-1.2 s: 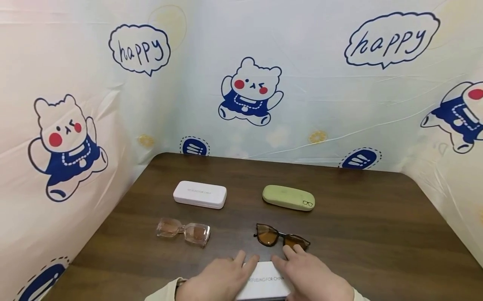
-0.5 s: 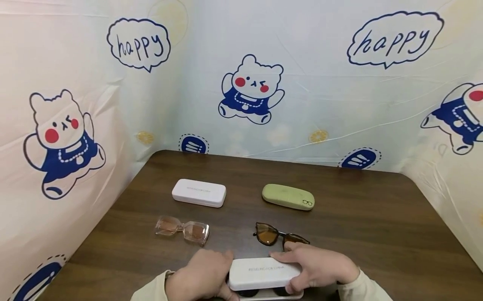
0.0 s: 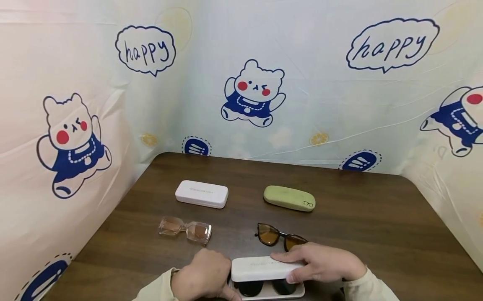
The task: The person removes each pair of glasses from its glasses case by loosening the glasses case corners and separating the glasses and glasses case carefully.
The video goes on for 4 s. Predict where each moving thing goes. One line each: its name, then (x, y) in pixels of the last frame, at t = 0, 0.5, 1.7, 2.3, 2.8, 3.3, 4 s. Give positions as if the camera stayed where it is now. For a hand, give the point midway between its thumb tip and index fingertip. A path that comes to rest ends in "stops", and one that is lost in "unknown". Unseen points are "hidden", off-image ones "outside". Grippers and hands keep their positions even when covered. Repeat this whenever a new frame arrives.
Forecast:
black sunglasses: (266, 287) (266, 287) (287, 267) (358, 237) (362, 251) (359, 247) (359, 247)
right hand: (273, 264) (262, 268) (290, 269) (353, 238) (363, 249) (330, 230) (258, 260)

